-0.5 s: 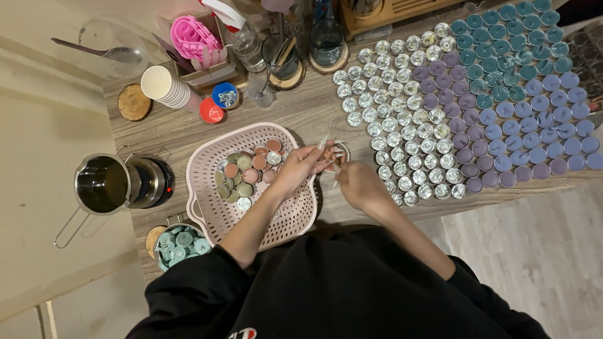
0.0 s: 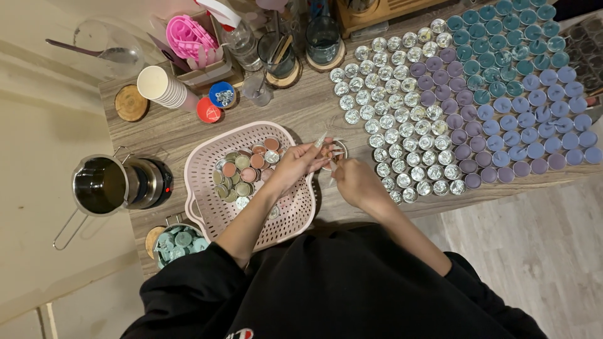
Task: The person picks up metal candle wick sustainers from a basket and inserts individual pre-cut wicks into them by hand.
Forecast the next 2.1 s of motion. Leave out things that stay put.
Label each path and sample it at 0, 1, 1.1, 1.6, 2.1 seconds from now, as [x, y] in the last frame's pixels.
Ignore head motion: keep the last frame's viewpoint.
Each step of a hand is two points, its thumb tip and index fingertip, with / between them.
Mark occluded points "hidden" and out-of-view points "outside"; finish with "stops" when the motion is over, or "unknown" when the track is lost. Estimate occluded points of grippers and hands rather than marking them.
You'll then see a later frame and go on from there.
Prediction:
white-handled craft tool: [320, 142] [338, 130] stops
small brass-tipped craft tool: [334, 168] [347, 164] stops
left hand: [317, 144]/[330, 143] [338, 135]/[335, 139] [338, 137]/[335, 141] [334, 140]/[331, 131] [331, 141]/[328, 131]
right hand: [340, 171]/[340, 181] [356, 169]/[351, 169] [358, 170]/[353, 167] [356, 169]/[350, 168] [356, 169]/[351, 163]

